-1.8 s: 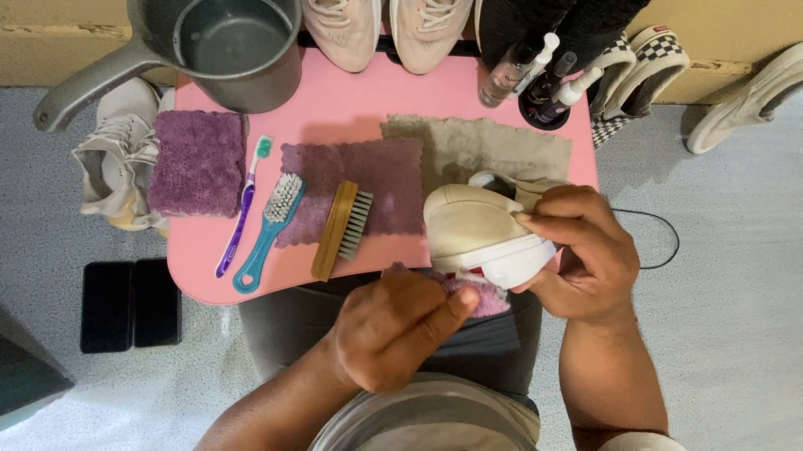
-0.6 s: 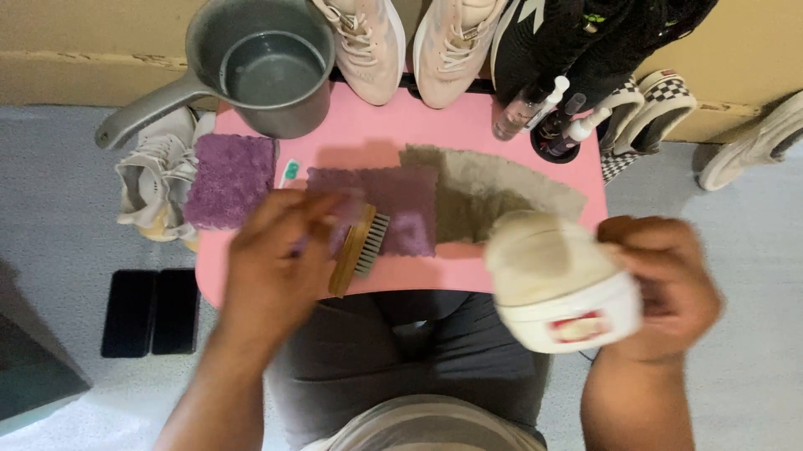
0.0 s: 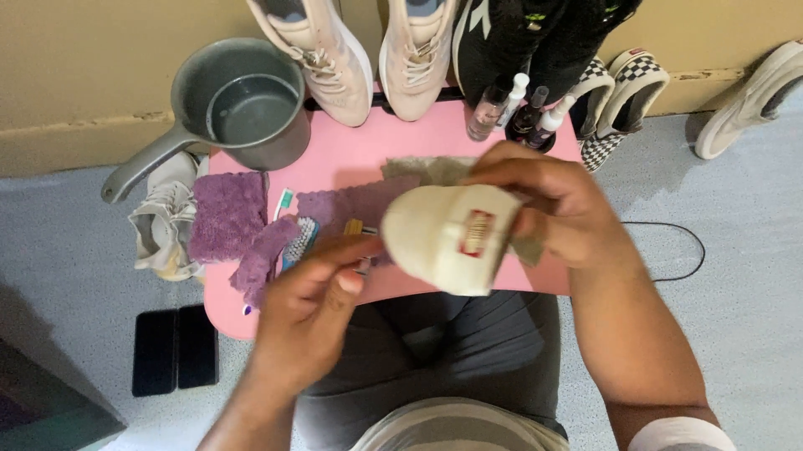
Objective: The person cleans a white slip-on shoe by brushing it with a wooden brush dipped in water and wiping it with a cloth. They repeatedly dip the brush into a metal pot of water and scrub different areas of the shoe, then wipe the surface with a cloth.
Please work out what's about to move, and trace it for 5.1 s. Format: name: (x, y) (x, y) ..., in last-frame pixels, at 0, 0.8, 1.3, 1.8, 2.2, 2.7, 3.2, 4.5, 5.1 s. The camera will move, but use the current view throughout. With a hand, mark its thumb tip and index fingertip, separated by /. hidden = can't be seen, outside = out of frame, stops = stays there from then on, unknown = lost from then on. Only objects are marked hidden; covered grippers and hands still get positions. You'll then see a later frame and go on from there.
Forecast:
white slip-on shoe: (452, 236) (314, 225) (371, 229) (447, 208) (428, 203) (428, 207) (426, 214) (418, 211) (416, 216)
wooden brush: (356, 234) (356, 234) (356, 234) (356, 234) (356, 234) (356, 234) (305, 272) (237, 86) (197, 95)
grey-beige cloth: (433, 173) (477, 190) (487, 178) stops
left hand: (355, 278)/(377, 249) (185, 238)/(239, 172) (255, 231)/(294, 188) (345, 216)/(378, 193) (346, 216)/(375, 198) (335, 283)/(315, 260) (291, 291)/(307, 293) (221, 103)/(218, 86) (189, 122)/(170, 95)
right hand: (516, 223)/(471, 183) (462, 219)/(469, 173) (495, 299)/(472, 204) (525, 231)/(502, 196) (483, 213)/(461, 184) (487, 212)/(463, 184) (479, 219)/(456, 190) (470, 214)/(440, 207) (468, 222)/(439, 213)

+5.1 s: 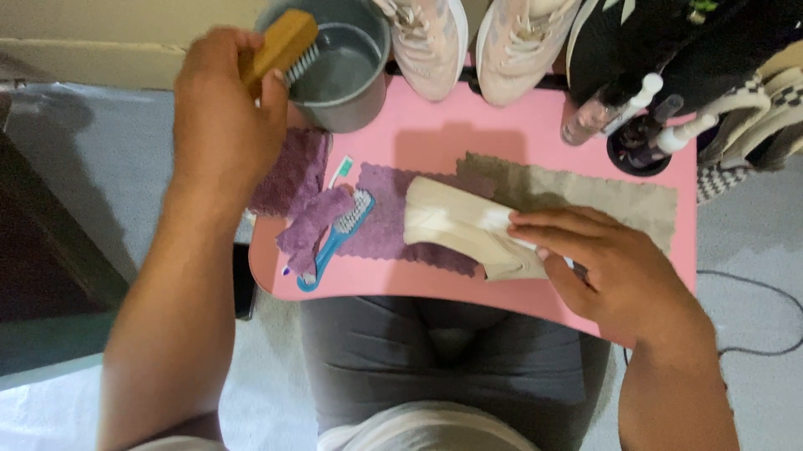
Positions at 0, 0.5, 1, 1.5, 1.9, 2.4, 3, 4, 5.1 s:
white slip-on shoe: (483, 231) (478, 233) (487, 236) (483, 231) (501, 232) (494, 228) (491, 228) (498, 234) (485, 229)
wooden brush: (281, 53) (353, 212) (425, 214) (409, 197) (474, 221) (422, 195) (417, 233) (460, 221) (400, 239)
left hand: (269, 78)/(257, 45) (343, 234)/(343, 194) (426, 248)/(414, 202) (400, 230)/(387, 189) (459, 267)/(465, 219) (404, 228)/(396, 189) (408, 270)/(402, 233) (445, 266)/(456, 226) (395, 270)/(390, 238)

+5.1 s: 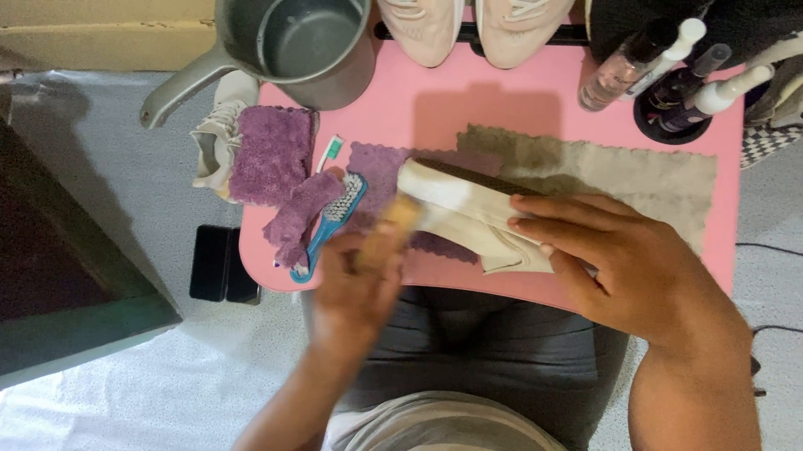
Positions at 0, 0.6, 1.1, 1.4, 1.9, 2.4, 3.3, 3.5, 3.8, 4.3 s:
wooden brush: (389, 231) (460, 248) (386, 229) (242, 97) (283, 9) (297, 12) (294, 19) (303, 27) (268, 32) (233, 62)
left hand: (390, 260)/(381, 228) (450, 285)/(461, 251) (391, 264)/(383, 224) (242, 131)/(214, 76) (282, 27)/outside (293, 29)/outside (285, 34)/outside (294, 43)/(294, 8) (260, 50)/(257, 5) (233, 84)/(191, 30)
right hand: (558, 244)/(514, 226) (559, 244)/(517, 222) (555, 247)/(514, 225) (556, 253)/(518, 230) (556, 244)/(530, 225) (557, 245)/(529, 226) (549, 247)/(529, 227) (554, 243)/(531, 228) (555, 238)/(532, 223) (556, 235)/(536, 220)

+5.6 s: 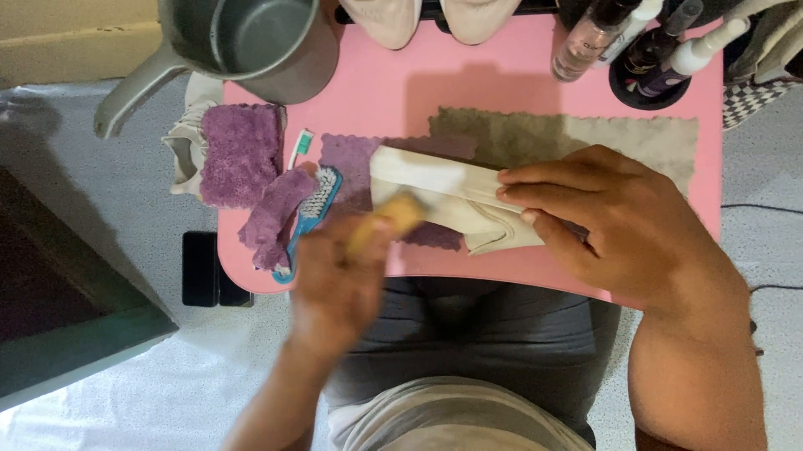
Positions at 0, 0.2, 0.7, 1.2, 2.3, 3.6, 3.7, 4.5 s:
wooden brush: (385, 225) (417, 229) (437, 232) (355, 212) (377, 205) (432, 175) (397, 163) (352, 167)
left hand: (380, 244)/(369, 215) (415, 246)/(433, 234) (434, 248)/(427, 229) (347, 235)/(350, 212) (374, 233)/(377, 212) (417, 218)/(440, 165) (386, 205)/(404, 160) (340, 194)/(332, 153)

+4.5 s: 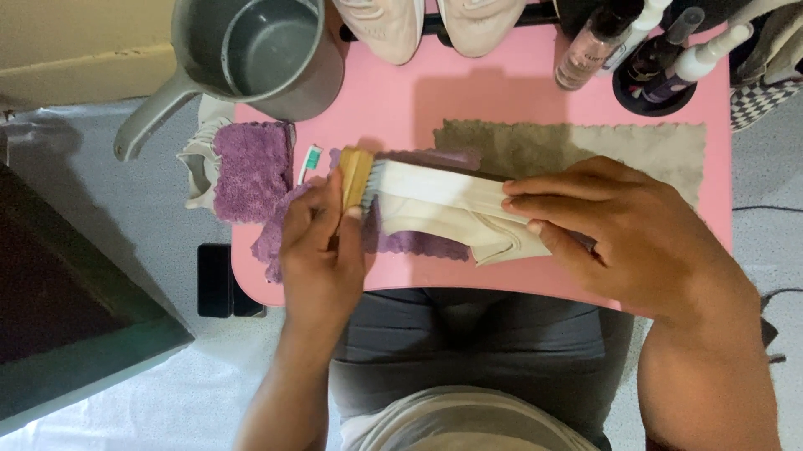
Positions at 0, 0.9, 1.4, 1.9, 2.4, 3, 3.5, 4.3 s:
wooden brush: (356, 185) (353, 227) (416, 245) (455, 248) (428, 238) (362, 196) (370, 180) (378, 184)
left hand: (345, 212)/(337, 173) (349, 259)/(338, 228) (420, 245)/(425, 258) (452, 273)/(448, 249) (430, 243)/(432, 242) (347, 228)/(358, 191) (360, 214)/(368, 175) (367, 223)/(378, 182)

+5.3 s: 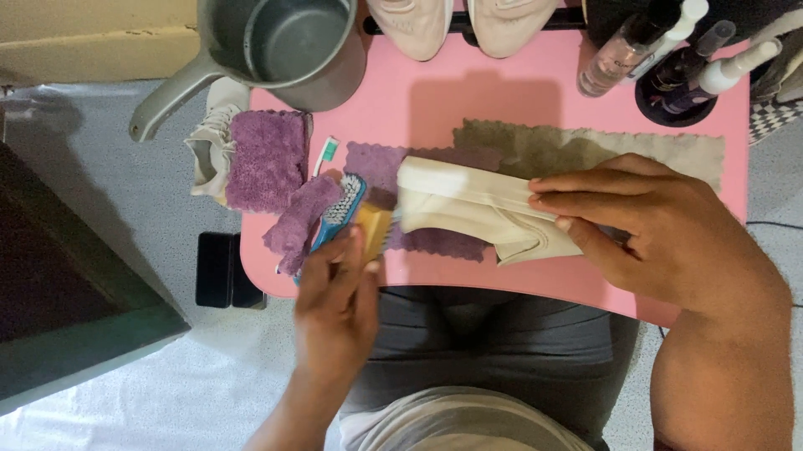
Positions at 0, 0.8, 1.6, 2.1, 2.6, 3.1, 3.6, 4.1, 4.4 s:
wooden brush: (371, 232) (412, 236) (466, 242) (445, 233) (424, 192) (399, 180) (411, 177) (392, 176) (368, 211)
left hand: (367, 267)/(357, 231) (407, 260)/(415, 234) (461, 264)/(458, 238) (446, 243)/(448, 236) (412, 228)/(433, 191) (375, 214)/(398, 172) (399, 213)/(422, 171) (381, 205)/(371, 158) (365, 240)/(341, 197)

